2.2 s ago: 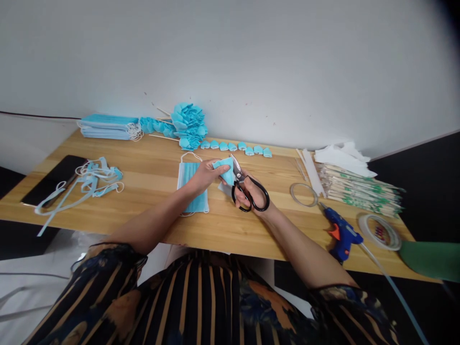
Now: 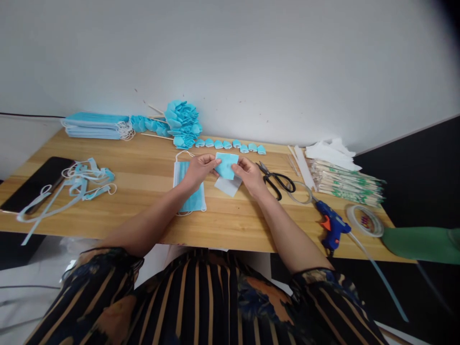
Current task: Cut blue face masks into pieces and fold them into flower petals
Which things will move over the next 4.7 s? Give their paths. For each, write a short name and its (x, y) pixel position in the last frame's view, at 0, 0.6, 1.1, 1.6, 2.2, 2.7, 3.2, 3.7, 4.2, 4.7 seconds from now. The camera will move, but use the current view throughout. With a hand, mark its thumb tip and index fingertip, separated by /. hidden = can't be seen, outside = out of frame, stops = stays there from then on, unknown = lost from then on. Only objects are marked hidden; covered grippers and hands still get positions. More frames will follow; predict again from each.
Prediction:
folded blue mask piece: (226, 166) (224, 166) (228, 176) (229, 167) (217, 155) (231, 187) (235, 195) stops
folded blue and white mask piece: (228, 186) (228, 186) (228, 186) (228, 186) (228, 186) (251, 154) (234, 162) (226, 158) (221, 161) (225, 168)
left hand: (228, 160)/(218, 167) (224, 155)/(223, 168) (233, 170)/(225, 175) (228, 162)/(222, 165) (212, 151)/(210, 155) (231, 176)/(229, 175) (226, 161)/(228, 158) (215, 150)/(213, 149) (216, 153)/(218, 154) (222, 158)/(219, 160)
right hand: (230, 163)/(233, 164) (224, 171)/(223, 171) (230, 165)/(229, 166) (226, 168)/(230, 167) (243, 163)/(239, 161) (255, 153)/(258, 155) (243, 158)/(245, 146) (241, 157)/(242, 147) (239, 158)/(244, 140) (231, 171)/(228, 173)

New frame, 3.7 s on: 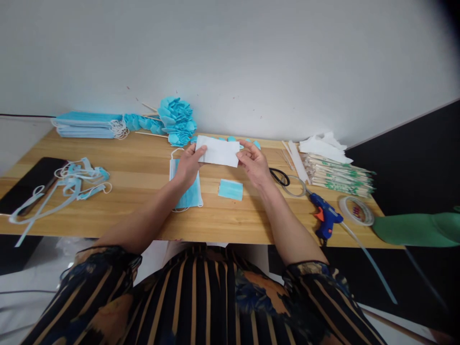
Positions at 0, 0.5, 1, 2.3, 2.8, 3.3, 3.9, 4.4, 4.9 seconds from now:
folded blue and white mask piece: (218, 151) (215, 155) (219, 162) (228, 169) (228, 168) (228, 167) (229, 167) (230, 163) (229, 161)
left hand: (209, 146)/(208, 145) (210, 150)/(212, 150) (217, 154)/(214, 156) (227, 163)/(220, 173) (227, 163)/(225, 167) (226, 163)/(225, 166) (227, 164)/(226, 165) (227, 164)/(221, 168) (225, 163)/(220, 167)
right hand: (235, 152)/(236, 143) (234, 154)/(238, 136) (226, 167)/(223, 169) (231, 159)/(230, 162) (231, 159)/(229, 158) (230, 159)/(229, 160) (233, 158)/(233, 162) (237, 154)/(237, 158) (222, 166)/(223, 149)

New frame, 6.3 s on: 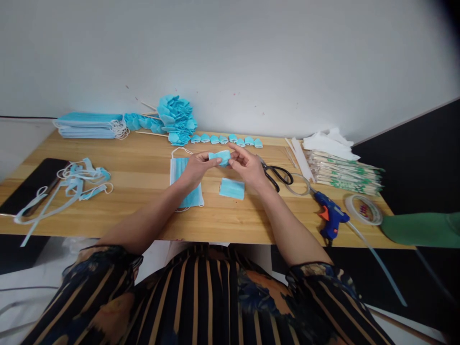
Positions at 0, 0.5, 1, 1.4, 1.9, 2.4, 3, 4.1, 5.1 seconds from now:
black-handled scissors: (272, 172) (272, 172) (272, 172) (272, 172) (272, 172) (272, 172) (272, 172) (254, 168) (237, 178)
folded blue and white mask piece: (220, 157) (221, 160) (221, 161) (217, 156) (223, 159) (224, 157) (219, 159) (205, 146) (205, 147)
left hand: (224, 160)/(220, 160) (226, 161)/(218, 165) (226, 161)/(221, 162) (221, 155)/(219, 157) (227, 161)/(222, 160) (221, 156)/(217, 160) (226, 162)/(220, 163) (206, 145)/(202, 145) (206, 145)/(204, 145)
right hand: (229, 161)/(224, 144) (225, 162)/(224, 154) (227, 157)/(226, 159) (229, 163)/(225, 152) (225, 161)/(230, 164) (228, 156)/(231, 163) (226, 159)/(226, 163) (252, 165)/(240, 158) (231, 167)/(219, 178)

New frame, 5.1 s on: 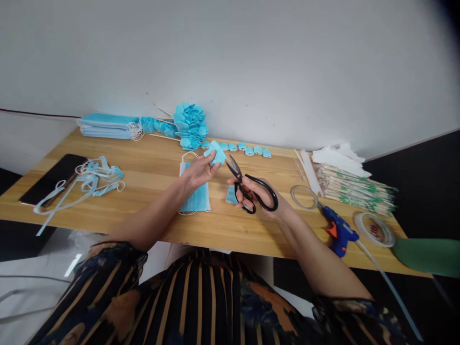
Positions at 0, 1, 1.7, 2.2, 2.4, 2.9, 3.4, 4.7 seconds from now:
folded blue and white mask piece: (216, 153) (221, 157) (221, 156) (219, 156) (220, 158) (222, 159) (221, 159) (225, 161)
left hand: (217, 151)/(215, 151) (224, 154)/(221, 154) (224, 153)/(222, 154) (226, 155)/(222, 156) (227, 155)/(223, 157) (228, 159)/(224, 160) (228, 157)/(223, 159) (230, 161)/(228, 160)
right hand: (242, 176)/(228, 185) (246, 170)/(230, 180) (243, 172)/(228, 181) (246, 175)/(228, 180) (248, 175)/(227, 179) (247, 175)/(227, 174) (244, 175)/(226, 177) (243, 174)/(228, 165)

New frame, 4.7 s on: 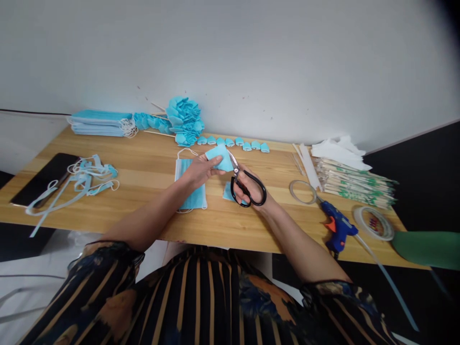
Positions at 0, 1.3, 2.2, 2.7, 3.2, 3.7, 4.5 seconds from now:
black-handled scissors: (243, 181) (244, 182) (246, 181) (248, 179) (267, 171) (281, 185) (281, 185)
folded blue and white mask piece: (221, 157) (223, 162) (225, 165) (225, 166) (223, 165) (230, 180) (235, 192)
left hand: (226, 156)/(224, 156) (228, 161)/(229, 164) (232, 166)/(231, 167) (232, 164)/(230, 167) (232, 165)/(224, 166) (238, 178)/(229, 180) (234, 185)/(228, 184)
right hand: (239, 170)/(224, 161) (240, 171)/(227, 164) (246, 169)/(228, 166) (248, 166)/(230, 163) (260, 172)/(263, 166) (239, 177)/(236, 166) (249, 190)/(250, 188)

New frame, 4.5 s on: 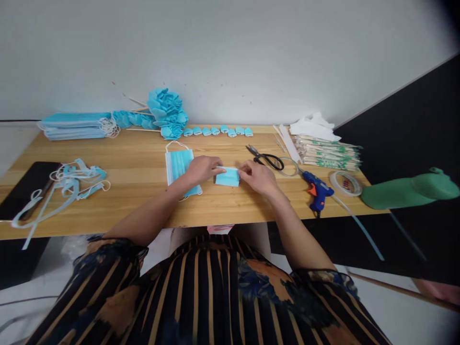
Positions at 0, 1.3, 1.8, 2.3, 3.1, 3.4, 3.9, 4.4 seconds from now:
folded blue and white mask piece: (227, 176) (230, 184) (225, 188) (220, 196) stops
blue face mask: (183, 173) (183, 173) (184, 174) (180, 174) (181, 174) (183, 172) (233, 125) (226, 116)
left hand: (225, 169)/(219, 169) (210, 164)/(212, 163) (184, 183)/(187, 174) (169, 168)/(172, 166) (169, 171)/(173, 166) (169, 171)/(174, 165) (192, 156)/(192, 139) (214, 130)/(208, 137)
right hand: (240, 172)/(240, 171) (240, 182)/(237, 179) (229, 191)/(225, 190) (216, 171)/(211, 169) (190, 173)/(192, 177) (196, 166)/(198, 169) (237, 133)/(232, 131) (252, 122)/(230, 131)

